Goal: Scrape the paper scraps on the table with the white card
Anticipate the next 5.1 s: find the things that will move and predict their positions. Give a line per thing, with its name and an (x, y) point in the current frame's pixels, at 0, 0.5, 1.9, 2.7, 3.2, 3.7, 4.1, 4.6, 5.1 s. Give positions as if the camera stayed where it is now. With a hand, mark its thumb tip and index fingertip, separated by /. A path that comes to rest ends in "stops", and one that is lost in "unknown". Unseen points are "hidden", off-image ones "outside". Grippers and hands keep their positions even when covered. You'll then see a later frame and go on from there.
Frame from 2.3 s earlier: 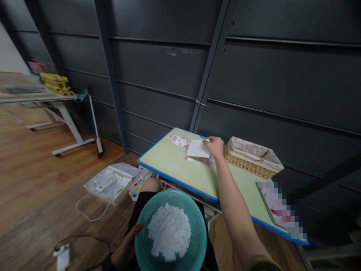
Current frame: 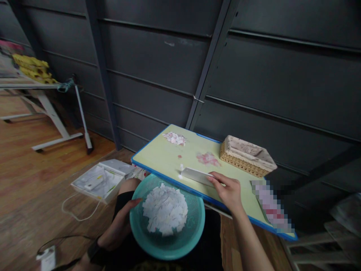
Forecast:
white card: (197, 176) (191, 170) (186, 159) (176, 159) (213, 151) (187, 149) (201, 146) (194, 146) (197, 148)
teal plastic basket of paper scraps: (167, 216) (166, 214) (165, 218) (159, 222) (158, 226) (158, 226) (160, 226) (160, 230) (161, 230)
left hand: (142, 200)/(150, 199) (141, 198)/(150, 195) (138, 203)/(146, 202) (136, 207)/(144, 209) (138, 214)/(142, 216) (135, 218)/(140, 216) (136, 220)/(142, 213) (136, 219)/(140, 223) (136, 219)/(145, 218)
right hand: (210, 179)/(207, 178) (203, 177)/(199, 173) (195, 161)/(196, 164) (179, 172)/(176, 170) (220, 152)/(219, 153) (193, 153)/(192, 154) (209, 146)/(208, 145) (201, 143)/(200, 143) (204, 144)/(202, 144)

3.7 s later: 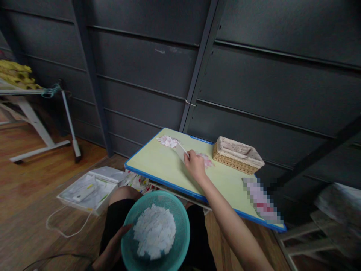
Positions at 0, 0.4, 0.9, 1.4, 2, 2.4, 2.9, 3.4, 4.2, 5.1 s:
white card: (181, 151) (195, 148) (188, 148) (191, 151) (192, 151) (189, 156) (183, 165) (185, 143) (183, 143) (182, 144)
teal plastic basket of paper scraps: (155, 233) (157, 233) (158, 236) (158, 236) (163, 216) (162, 214) (161, 213) (156, 219) (160, 231) (161, 232)
left hand: (130, 227)/(136, 223) (131, 228)/(138, 220) (132, 226)/(136, 231) (131, 227)/(141, 225) (137, 208)/(146, 204) (137, 204)/(144, 196) (136, 204)/(143, 197) (130, 208)/(137, 202) (135, 221)/(143, 217) (137, 220)/(144, 219)
right hand: (187, 155)/(187, 156) (202, 147)/(202, 147) (194, 145)/(194, 145) (197, 146)/(196, 146) (199, 147)/(198, 147) (195, 150)/(194, 151) (187, 159)/(186, 158) (193, 140)/(192, 140) (190, 140)/(189, 138) (189, 140)/(187, 139)

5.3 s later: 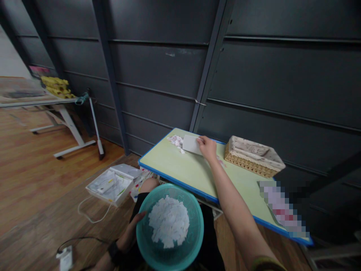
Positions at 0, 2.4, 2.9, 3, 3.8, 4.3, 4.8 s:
white card: (191, 145) (201, 152) (195, 156) (193, 156) (195, 145) (193, 147) (192, 144)
teal plastic basket of paper scraps: (170, 226) hidden (172, 218) (171, 217) (169, 215) (167, 221) (167, 221)
white paper scrap: (182, 151) (187, 164) (183, 166) (180, 168) hidden hidden hidden
right hand: (198, 139)/(197, 139) (206, 144)/(203, 145) (200, 147)/(199, 148) (197, 148)/(197, 150) (204, 138)/(203, 139) (200, 141)/(200, 141) (201, 139)/(201, 139)

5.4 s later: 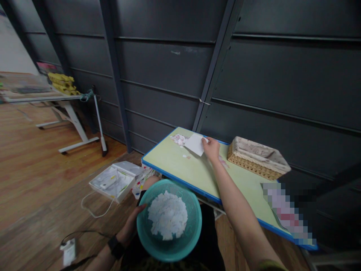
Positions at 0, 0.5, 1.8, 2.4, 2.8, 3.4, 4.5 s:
white card: (195, 144) (195, 144) (197, 146) (195, 149) (197, 151) (200, 152) (213, 157)
white paper scrap: (184, 156) (184, 156) (184, 156) (183, 158) (183, 158) (185, 157) (198, 161)
right hand: (203, 139)/(203, 139) (205, 139)/(204, 139) (205, 139)/(204, 139) (202, 142)/(201, 143) (203, 143)/(201, 144) (206, 143)/(204, 144) (220, 149)/(219, 149)

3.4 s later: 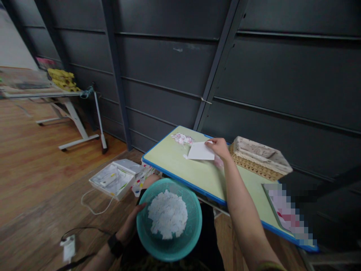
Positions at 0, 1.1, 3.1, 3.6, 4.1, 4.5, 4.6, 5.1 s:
white card: (201, 151) (214, 157) (221, 171) (222, 173) (214, 169) (217, 164) (218, 168) (218, 171)
teal plastic basket of paper scraps: (169, 219) (169, 219) hidden hidden (177, 230) stops
white paper scrap: (186, 157) (199, 160) hidden (204, 171) (203, 171) (204, 169) (203, 170) (200, 172)
right hand: (207, 143)/(206, 144) (222, 148)/(220, 149) (232, 172)/(232, 168) (233, 176)/(233, 172) (226, 169)/(224, 166) (228, 167)/(226, 163) (230, 168)/(228, 164) (231, 169)/(229, 167)

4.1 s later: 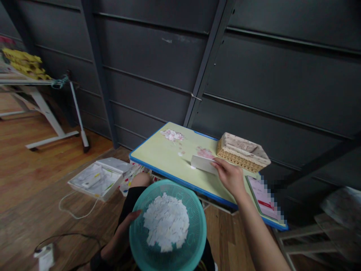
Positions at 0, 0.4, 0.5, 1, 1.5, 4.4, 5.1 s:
white card: (204, 164) (206, 160) (207, 163) (207, 166) (202, 165) (195, 164) (191, 168)
teal plastic basket of paper scraps: (168, 227) (168, 226) (168, 227) (168, 226) (167, 226) (164, 222) (162, 213)
white paper scrap: (193, 167) (194, 164) (193, 165) (189, 168) (185, 169) (185, 169) hidden
left hand: (142, 209)/(150, 205) (141, 208)/(152, 205) (142, 208)/(152, 205) (142, 209)/(152, 206) (141, 208)/(150, 202) (137, 204)/(146, 199) (137, 200)/(142, 193)
right hand: (215, 164)/(213, 161) (216, 162)/(214, 159) (218, 163)/(216, 159) (219, 164)/(217, 161) (212, 164)/(210, 161) (206, 168)/(204, 164) (202, 178)/(199, 171)

